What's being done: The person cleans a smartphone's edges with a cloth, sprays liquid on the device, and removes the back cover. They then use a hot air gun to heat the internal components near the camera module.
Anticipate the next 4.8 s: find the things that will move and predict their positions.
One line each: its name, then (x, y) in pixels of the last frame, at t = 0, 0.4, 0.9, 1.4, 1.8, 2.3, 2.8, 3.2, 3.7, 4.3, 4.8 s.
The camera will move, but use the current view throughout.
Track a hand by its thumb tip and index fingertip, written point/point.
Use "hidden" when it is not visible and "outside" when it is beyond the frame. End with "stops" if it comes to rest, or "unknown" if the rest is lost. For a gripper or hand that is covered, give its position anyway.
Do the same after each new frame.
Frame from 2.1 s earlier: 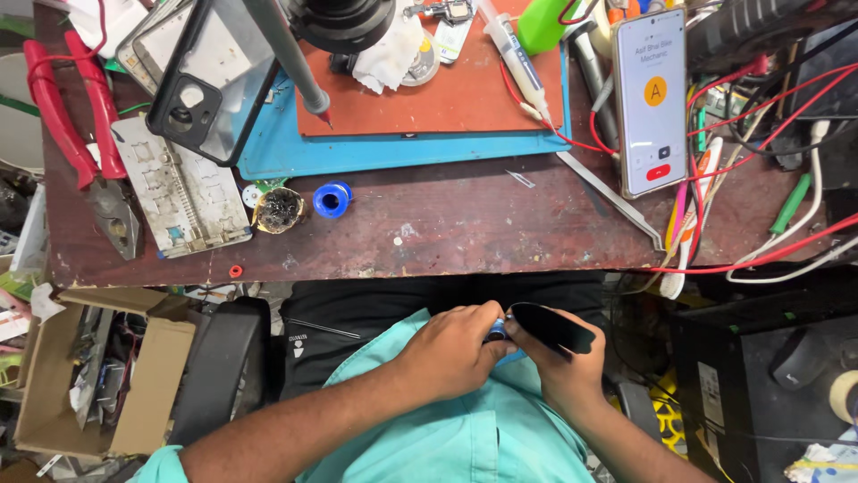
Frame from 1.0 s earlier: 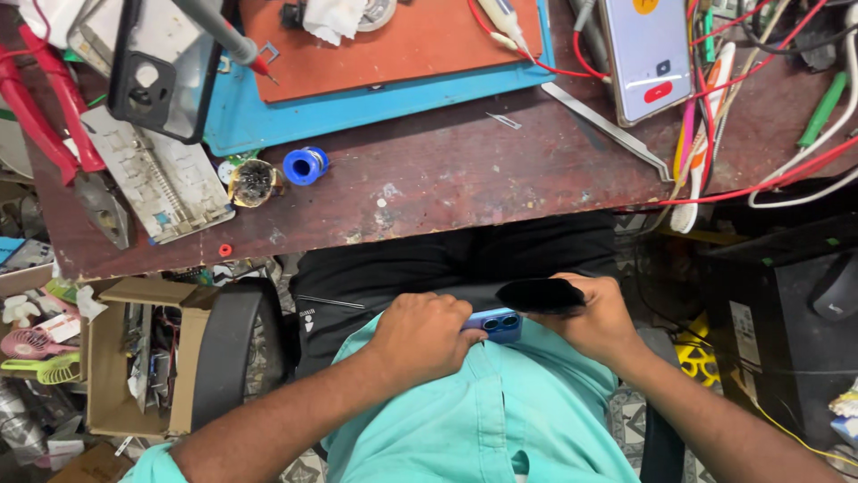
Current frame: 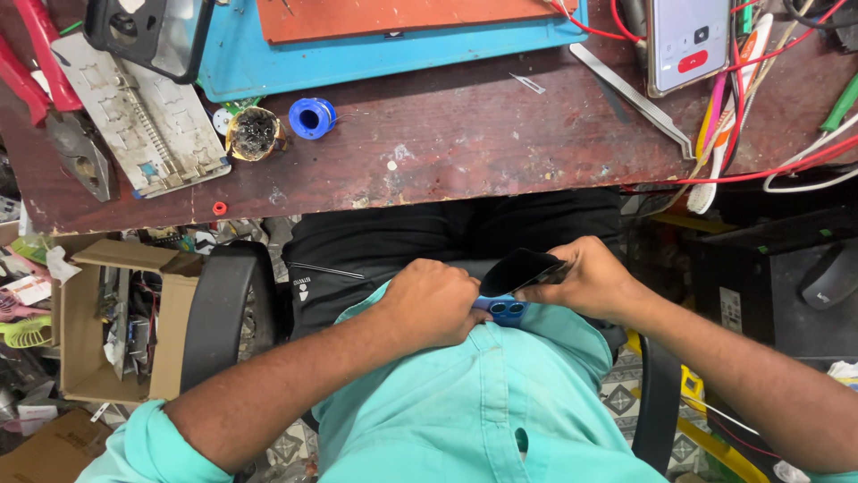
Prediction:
blue smartphone: (480, 306) (479, 304) (479, 305) (495, 311) (474, 300) (485, 303) (487, 307) (488, 308) (484, 305) (480, 282) (487, 278)
bent black plastic sheet: (520, 272) (516, 269) (508, 269) (508, 279) (516, 273) (531, 279) (540, 288) (544, 293) (560, 296) (612, 252) (515, 98)
left hand: (485, 324)/(459, 306) (486, 327)/(456, 306) (484, 324)/(453, 304) (485, 318)/(462, 297) (483, 317)/(463, 294) (483, 324)/(464, 301) (489, 328)/(468, 304) (489, 329)/(467, 306) (488, 327)/(467, 302) (508, 327)/(521, 263) (509, 332)/(523, 268)
right hand: (524, 298)/(517, 284) (517, 297)/(507, 283) (511, 294)/(501, 281) (503, 289)/(499, 279) (515, 296)/(513, 284) (529, 304)/(522, 294) (534, 309)/(531, 295) (538, 311)/(536, 299) (544, 316)/(546, 306) (583, 259)/(592, 229) (500, 165)/(529, 57)

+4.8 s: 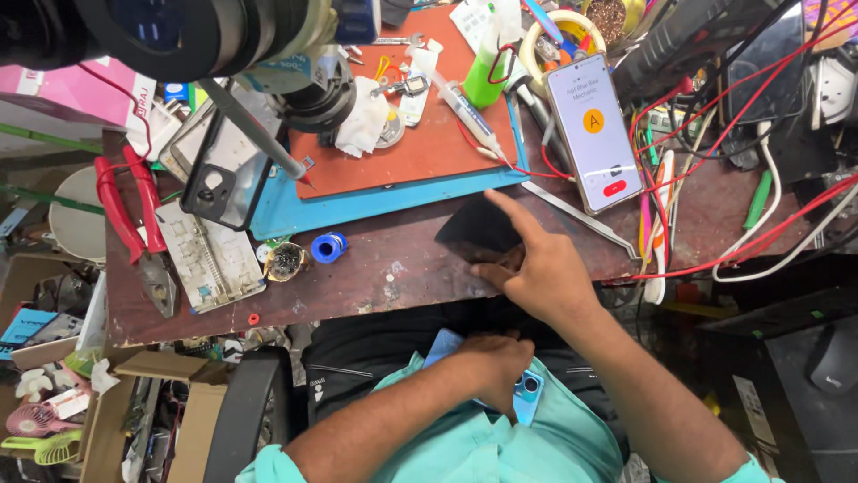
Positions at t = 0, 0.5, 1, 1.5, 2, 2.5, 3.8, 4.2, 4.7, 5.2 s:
blue smartphone: (485, 376) (482, 379) (515, 339) (461, 248) (493, 266) (468, 245) (468, 250) (462, 243) (473, 246) (473, 245)
bent black plastic sheet: (480, 228) (610, 89) (552, 50) stops
metal SIM ejector pin: (493, 210) (493, 210) (493, 210) (493, 210) (493, 210) (493, 210) (552, 251) (554, 274) (539, 254) (544, 256)
left hand: (510, 431)/(519, 365) (507, 420)/(524, 369) (529, 384)/(505, 302) (463, 230)/(398, 186) (488, 283)/(470, 230) (468, 255)/(440, 230) (459, 256)/(437, 232) (466, 255)/(446, 220) (481, 253)/(464, 227) (479, 249)/(462, 231)
right hand: (478, 277)/(492, 196) (566, 136)/(656, 21) (601, 215)/(653, 141) (476, 300)/(457, 275) (528, 293)/(509, 259) (558, 201)/(536, 203) (555, 280)/(554, 259) (586, 298)/(562, 275) (551, 269)/(543, 251) (563, 272)/(548, 252)

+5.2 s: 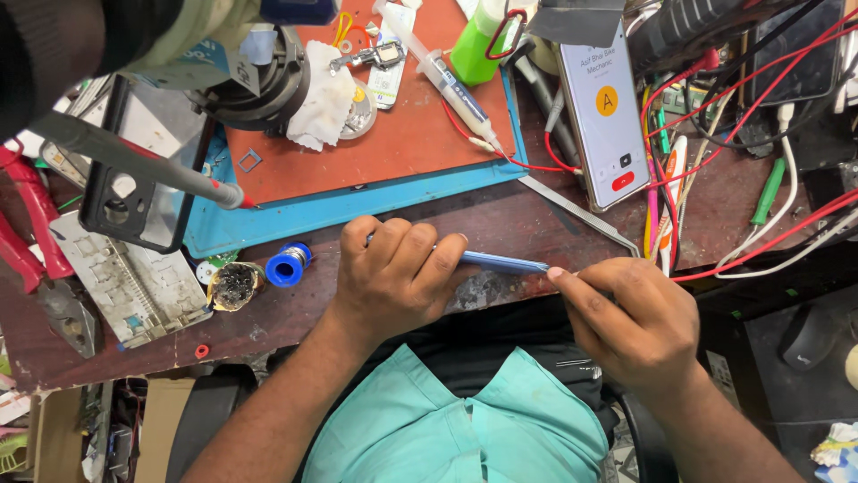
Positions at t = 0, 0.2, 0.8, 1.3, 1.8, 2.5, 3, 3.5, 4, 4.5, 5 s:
blue smartphone: (466, 256) (468, 257) (465, 258) (465, 261) (453, 252) stops
metal SIM ejector pin: (550, 270) (551, 270) (542, 271) (545, 278) (540, 274) (543, 274) (544, 265) (546, 256) (547, 248) (548, 238) (548, 238)
green spray bottle: (480, 40) (480, 40) (480, 40) (480, 40) (480, 40) (480, 40) (480, 40) (480, 40) (480, 40) (480, 40) (657, 142)
left hand: (474, 260)/(454, 240) (476, 261)/(452, 241) (475, 260)/(453, 245) (470, 260)/(457, 247) (531, 274)/(514, 264) (539, 275)/(520, 268) (534, 269)/(522, 267) (533, 263)/(528, 260) (534, 265)/(521, 260) (528, 281)/(518, 257) (527, 281)/(518, 264)
right hand: (569, 285)/(556, 268) (571, 287)/(560, 270) (572, 294)/(547, 264) (576, 291)/(559, 275) (573, 283)/(558, 272) (568, 278)/(566, 274) (563, 290)/(558, 286) (564, 285)/(558, 280) (559, 252)/(553, 236) (493, 103)/outside (639, 135)/(650, 71)

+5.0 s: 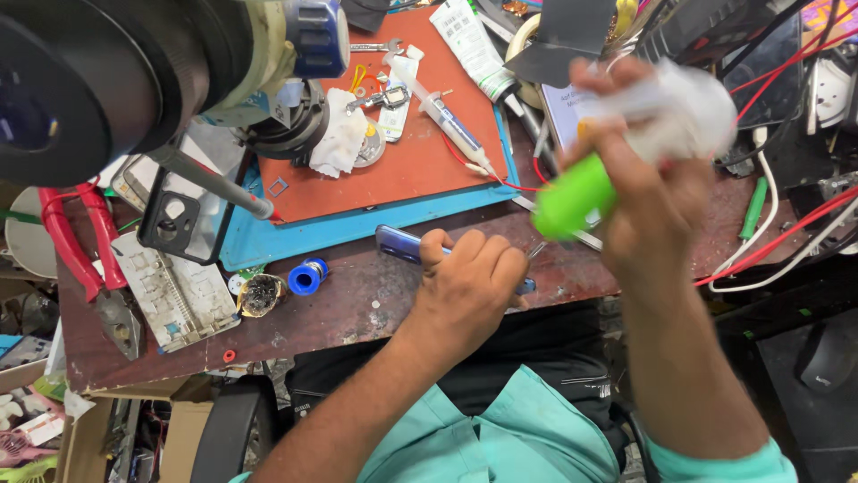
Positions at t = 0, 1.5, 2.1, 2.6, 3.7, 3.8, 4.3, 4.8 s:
green spray bottle: (623, 158) (558, 305) (566, 306) (574, 311) (576, 315) (572, 311) (562, 305) (564, 306)
right hand: (609, 154)/(616, 100) (548, 307)/(548, 268) (548, 301)/(561, 278) (554, 310)/(565, 282) (556, 315)/(566, 287) (551, 312)/(562, 283) (547, 302)/(556, 280) (549, 302)/(559, 282)

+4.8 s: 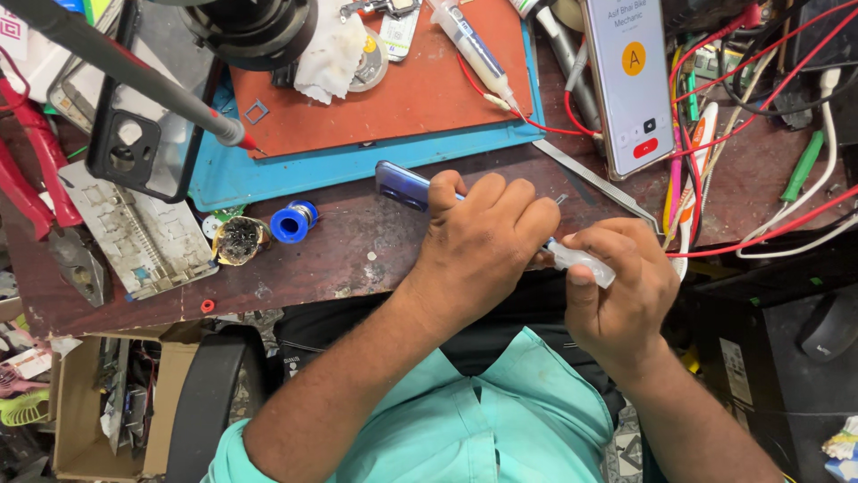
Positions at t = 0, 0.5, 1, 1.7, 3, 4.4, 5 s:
green spray bottle: (583, 266) (650, 264) (641, 266) (652, 267) (828, 165) stops
left hand: (544, 235)/(534, 229) (538, 257)/(548, 211) (510, 249)/(551, 214) (518, 256)/(547, 230) (535, 222)/(513, 227) (494, 227)/(479, 197) (490, 227)/(478, 201)
right hand: (566, 261)/(577, 239) (686, 265)/(674, 229) (688, 278)/(676, 232) (678, 294)/(703, 240) (645, 245)/(692, 216) outside unknown

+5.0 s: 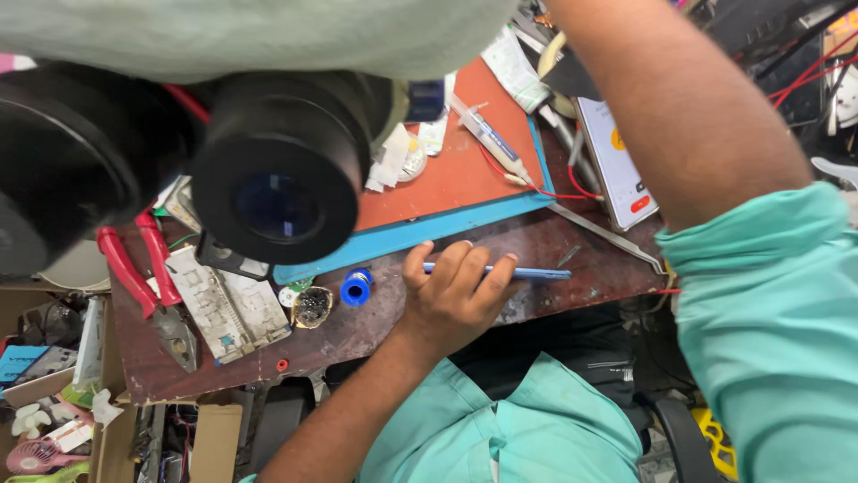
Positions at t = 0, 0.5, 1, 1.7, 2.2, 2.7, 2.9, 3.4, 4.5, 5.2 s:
blue smartphone: (496, 271) (499, 273) (498, 273) (494, 273) (501, 274) (506, 269) (510, 273) (515, 266) (522, 279) (513, 409)
glossy dark printed card: hidden (741, 92) (584, 242) (554, 310) (519, 328) (516, 260) (491, 250) (549, 212) (473, 173) (588, 349)
left hand: (519, 279)/(508, 259) (522, 278)/(509, 258) (527, 278)/(510, 258) (510, 284)/(493, 264) (526, 289)/(492, 268) (528, 283)/(497, 270) (527, 284)/(499, 267) (520, 276)/(473, 246) (528, 285)/(502, 217) (504, 416)/(513, 353)

